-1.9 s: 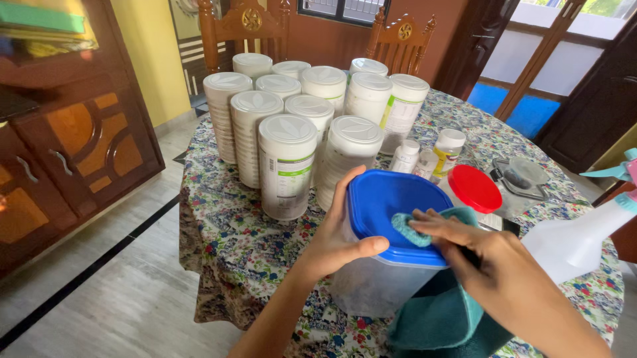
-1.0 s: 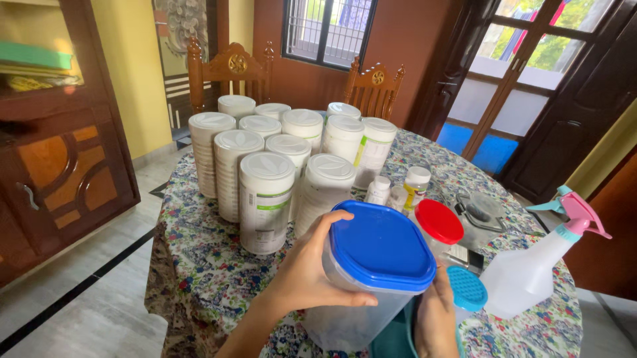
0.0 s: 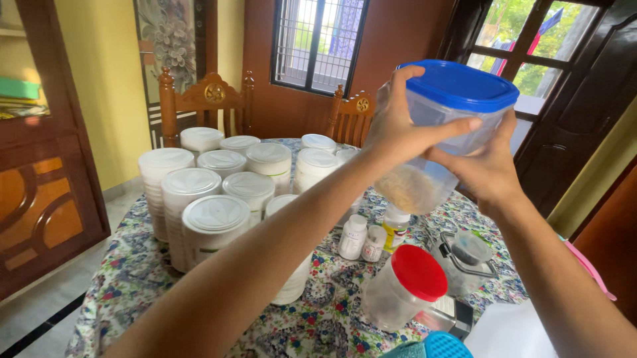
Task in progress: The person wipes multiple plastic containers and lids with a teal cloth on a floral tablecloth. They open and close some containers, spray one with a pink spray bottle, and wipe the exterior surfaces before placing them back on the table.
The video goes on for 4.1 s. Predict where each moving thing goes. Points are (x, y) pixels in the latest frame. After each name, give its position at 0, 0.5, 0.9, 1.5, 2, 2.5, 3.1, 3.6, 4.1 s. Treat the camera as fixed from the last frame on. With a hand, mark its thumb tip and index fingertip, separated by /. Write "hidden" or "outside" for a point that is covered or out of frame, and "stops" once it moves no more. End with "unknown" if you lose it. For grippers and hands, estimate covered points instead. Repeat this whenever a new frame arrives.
large clear container with blue lid: (443, 134) (416, 159) (397, 190) (401, 191) (395, 189) stops
teal cloth: (406, 351) (406, 351) (406, 351) (406, 351) (406, 351) (406, 351) outside outside outside
clear jar with red lid: (403, 288) (403, 288) (403, 288) (403, 288) (395, 280) (336, 315) outside (284, 357) outside
left hand: (469, 124)/(414, 70) (404, 142)/(394, 136) (401, 168)/(388, 159) (407, 185)/(395, 184) (397, 214)/(389, 196) (335, 343)/(334, 249) (245, 342)/(283, 341) (264, 355)/(302, 353) outside/(293, 351)
right hand: (422, 153)/(493, 98) (406, 181)/(452, 141) (396, 203)/(432, 175) (415, 208)/(441, 180) (393, 294)/(408, 235) (349, 353)/(355, 254) outside outside outside/(319, 350)

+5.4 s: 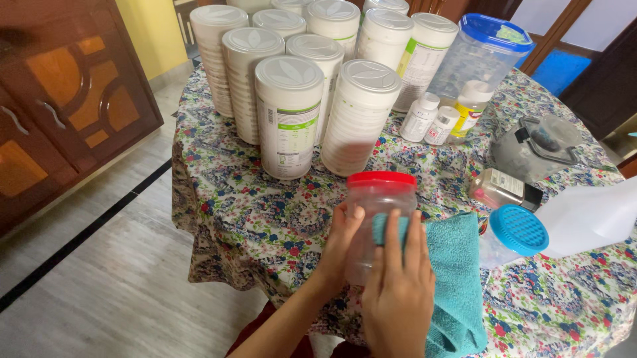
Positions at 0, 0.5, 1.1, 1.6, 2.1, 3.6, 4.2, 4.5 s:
teal cloth: (450, 278) (452, 280) (450, 290) (437, 304) (422, 302) (438, 293) stops
clear jar with red lid: (378, 221) (382, 228) (385, 232) (381, 212) (391, 214) (502, 71) outside outside
left hand: (357, 209)/(362, 201) (357, 210)/(369, 205) (381, 236)/(369, 191) (397, 264)/(364, 177) (400, 249)/(378, 165) (442, 163)/(413, 126) (403, 190)/(407, 165) (402, 184)/(404, 162)
right hand: (375, 252)/(393, 216) (418, 238)/(421, 213) (430, 226)/(426, 216) (408, 190)/(409, 164) (414, 228)/(407, 204) (484, 83)/(629, 15) outside outside

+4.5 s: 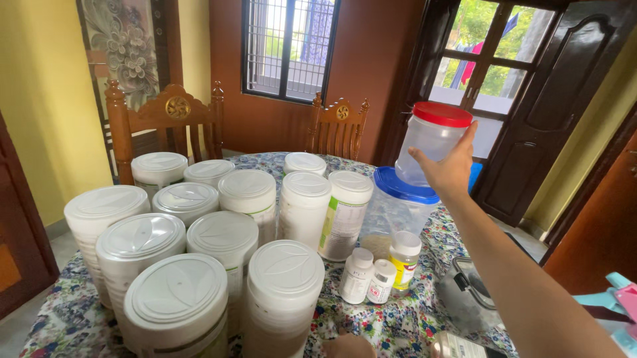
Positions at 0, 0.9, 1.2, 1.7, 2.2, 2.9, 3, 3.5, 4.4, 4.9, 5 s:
clear jar with red lid: (431, 144) (420, 175) stops
small bottle with yellow label: (402, 264) (404, 267) (421, 253) outside outside outside outside outside outside outside outside
left hand: outside/(352, 329) outside outside outside/(319, 345) outside outside outside outside outside outside outside
right hand: (412, 153)/(480, 122) (393, 250)/(420, 230) (415, 241)/(443, 224) outside/(395, 331) outside outside outside outside outside outside outside

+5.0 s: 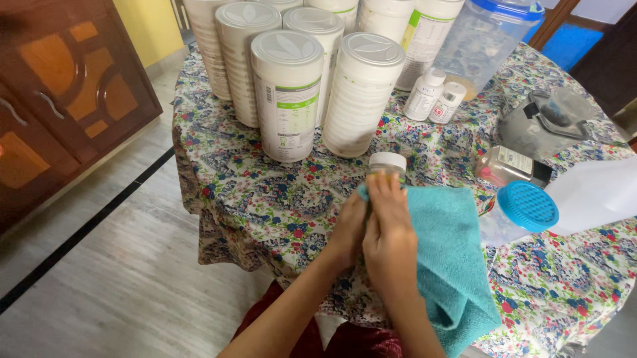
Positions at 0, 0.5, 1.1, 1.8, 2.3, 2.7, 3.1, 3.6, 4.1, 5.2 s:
teal cloth: (448, 264) (450, 274) (448, 273) (478, 280) (467, 259) (455, 243) (449, 244) (448, 242) (461, 257) (468, 281)
small bottle with yellow label: (384, 179) (380, 185) (376, 181) (395, 160) (431, 86) (411, 75) (408, 76) stops
white pill bottle: (424, 94) (424, 94) (424, 94) (424, 94) (424, 94) (424, 94) (424, 94) (435, 106) (451, 123) (386, 211)
left hand: (366, 188)/(383, 186) (368, 187)/(381, 186) (360, 186)/(377, 187) (408, 180)/(378, 144) (447, 99)/(416, 69) (423, 85)/(397, 55) (445, 85)/(437, 38) (447, 94)/(451, 80) (463, 110)/(473, 62) (384, 205)/(384, 188)
right hand: (378, 208)/(375, 177) (380, 225)/(391, 190) (372, 223)/(390, 190) (431, 196)/(416, 192) (449, 211)/(444, 191) (434, 208)/(438, 192) (413, 200)/(420, 190) (408, 198)/(415, 192) (419, 200)/(425, 201) (408, 222)/(411, 196)

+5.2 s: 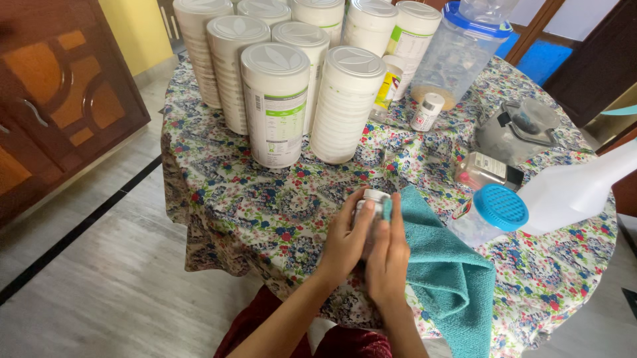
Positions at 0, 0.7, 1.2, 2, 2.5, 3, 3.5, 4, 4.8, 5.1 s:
teal cloth: (448, 278) (445, 276) (450, 275) (450, 277) (458, 274) (413, 264) stops
white pill bottle: (370, 214) (364, 222) (364, 225) (350, 210) (357, 210) (384, 161) (421, 91) (405, 104) stops
small round clear tub: (533, 117) (533, 117) (533, 117) (533, 117) (533, 117) (533, 117) (533, 117) (533, 117) (537, 110) (506, 89)
left hand: (366, 207)/(366, 191) (362, 206)/(366, 191) (351, 200)/(365, 204) (360, 206)/(347, 188) (370, 215)/(355, 186) (399, 168)/(380, 134) (399, 219)/(387, 197) (396, 224)/(384, 202) (396, 221)/(385, 197) (399, 204)/(385, 181)
right hand: (388, 222)/(391, 197) (378, 225)/(390, 196) (375, 227)/(383, 203) (377, 228)/(380, 213) (377, 223)/(369, 203) (377, 183)/(422, 126) (410, 98)/(439, 68) (405, 100)/(433, 67) (514, 115)/(552, 104) (485, 97)/(521, 76)

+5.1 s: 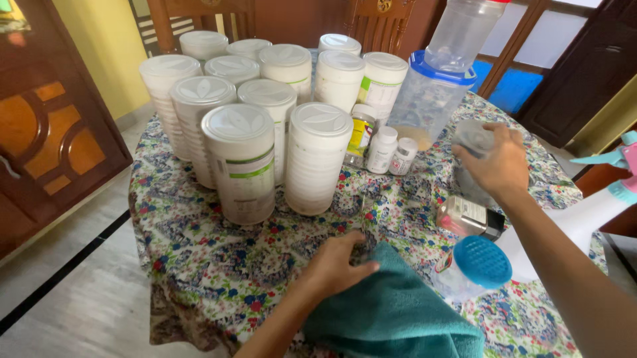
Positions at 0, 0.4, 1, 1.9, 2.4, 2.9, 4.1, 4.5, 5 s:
teal cloth: (398, 313) (398, 313) (442, 313) (446, 346) (444, 342) (436, 337) (381, 343) (389, 308) (375, 275)
small round clear tub: (474, 140) (333, 233) (300, 270) (329, 287) (328, 288) (324, 281) (324, 277) (423, 141) (420, 152)
left hand: (376, 267)/(361, 239) (301, 226)/(332, 223) (268, 258)/(300, 255) (298, 268)/(329, 271) (303, 268)/(329, 270) (300, 263)/(326, 260) (311, 277)/(316, 254) (344, 292)/(330, 262) (332, 275)/(324, 266)
right hand: (453, 150)/(487, 129) (328, 261)/(346, 213) (336, 313)/(337, 298) (331, 281)/(325, 264) (341, 284)/(335, 267) (337, 313)/(337, 281) (332, 300)/(314, 258) (419, 160)/(438, 132) (430, 168)/(426, 151)

